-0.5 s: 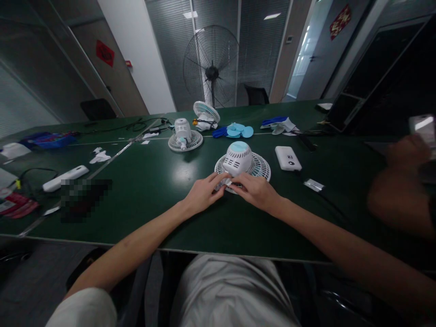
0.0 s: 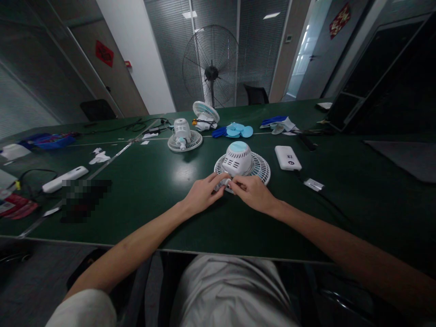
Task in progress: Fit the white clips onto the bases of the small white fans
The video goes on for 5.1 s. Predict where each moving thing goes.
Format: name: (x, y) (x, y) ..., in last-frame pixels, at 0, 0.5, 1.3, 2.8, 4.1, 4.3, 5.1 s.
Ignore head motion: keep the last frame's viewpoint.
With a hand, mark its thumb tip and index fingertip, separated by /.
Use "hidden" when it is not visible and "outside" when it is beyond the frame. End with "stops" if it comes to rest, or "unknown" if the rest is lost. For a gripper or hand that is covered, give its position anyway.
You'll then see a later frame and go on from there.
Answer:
right hand: (229, 183)/(233, 191) (234, 191)/(229, 182) (230, 184)/(232, 188) (230, 180)/(231, 190) (230, 182)/(232, 190) (230, 180)/(230, 190) (231, 188)/(232, 183)

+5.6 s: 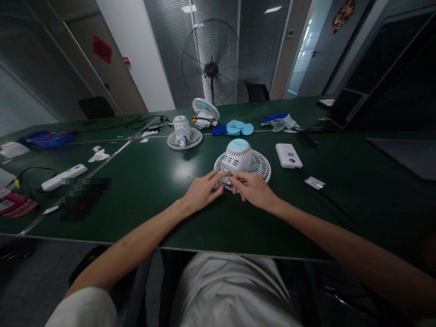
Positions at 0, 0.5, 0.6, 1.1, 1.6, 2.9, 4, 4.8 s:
right hand: (229, 180)/(232, 189) (234, 188)/(229, 179) (234, 186)/(230, 180) (230, 184)/(231, 183) (230, 180)/(230, 187) (231, 188)/(229, 177) (228, 182)/(231, 188) (228, 183)/(231, 188)

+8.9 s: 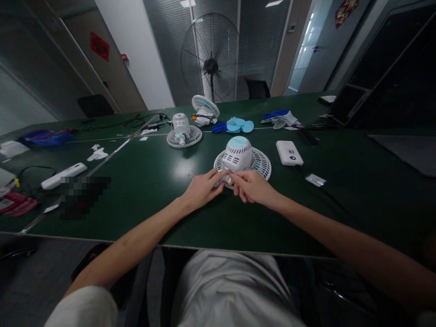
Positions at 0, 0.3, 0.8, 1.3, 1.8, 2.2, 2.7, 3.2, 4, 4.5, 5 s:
small white fan with light blue cap: (240, 161) (241, 161) (241, 161) (242, 160) (242, 160) (240, 161) (228, 167) (145, 160) (143, 143) (143, 134) (143, 134)
left hand: (222, 185)/(229, 173) (223, 185)/(229, 173) (223, 185)/(229, 173) (222, 185)/(229, 173) (223, 185)/(229, 173) (223, 186)/(229, 173) (205, 188)/(210, 175) (134, 174)/(132, 165) unknown
right hand: (230, 177)/(229, 188) (229, 185)/(231, 180) (230, 176)/(227, 187) (229, 186)/(230, 180) (230, 179)/(231, 188) (230, 176)/(228, 192) (224, 197)/(227, 208) (222, 200)/(225, 209) stops

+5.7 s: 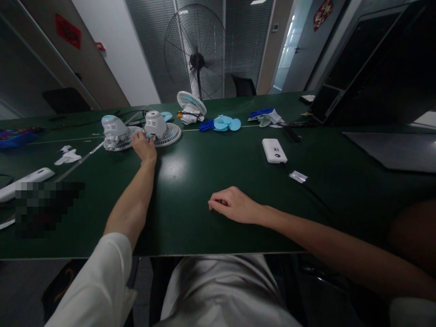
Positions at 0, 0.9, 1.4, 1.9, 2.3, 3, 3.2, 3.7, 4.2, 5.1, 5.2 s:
screw with light blue knob: hidden (154, 133) (188, 144) (220, 176) (223, 174) (222, 176) (221, 175) (228, 174) (231, 168) (234, 183) hidden
white plastic clip: hidden hidden hidden (163, 148) (163, 148) (172, 151) (195, 155) (220, 169) (213, 165) (219, 179) (219, 180)
left hand: (152, 136)/(147, 133) (159, 134)/(154, 130) (188, 147)/(186, 141) (215, 181)/(220, 165) (192, 160)/(196, 156) (171, 153)/(171, 149) (192, 159)/(194, 153) (214, 172)/(219, 169) (208, 165)/(215, 161) (204, 164)/(208, 162) (186, 151)/(188, 144)
right hand: (211, 204)/(212, 212) (210, 205)/(212, 212) (214, 190)/(213, 196) (217, 183)/(218, 174) (220, 179)/(222, 171) (220, 181)/(220, 173) (220, 181)/(221, 173) (222, 178)/(228, 165) (229, 172)/(224, 162) (218, 181)/(220, 177) (218, 181)/(220, 178)

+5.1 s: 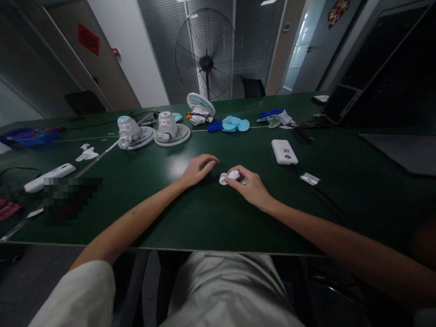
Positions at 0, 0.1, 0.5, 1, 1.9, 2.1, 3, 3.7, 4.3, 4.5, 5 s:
small white fan without cap: (170, 130) (170, 130) (172, 128) (182, 136) (214, 160) (232, 165) stops
screw with light blue knob: (243, 183) hidden hidden hidden (244, 191) hidden hidden hidden (234, 210) (234, 210) (226, 204)
white plastic clip: (229, 177) (229, 178) (231, 177) (230, 178) (230, 185) (232, 188) (206, 179) (204, 189) (213, 188) (214, 184) (214, 182)
left hand: (213, 163)/(217, 161) (196, 150)/(198, 143) (169, 141)/(167, 135) unknown
right hand: (227, 180)/(229, 176) (227, 180)/(229, 177) (227, 180)/(229, 177) (226, 181)/(228, 178) (225, 191)/(229, 181) (226, 192)/(230, 183) (230, 196)/(222, 187) (240, 186)/(227, 178) (237, 185)/(224, 179) (233, 195)/(225, 194) (230, 210)/(224, 201)

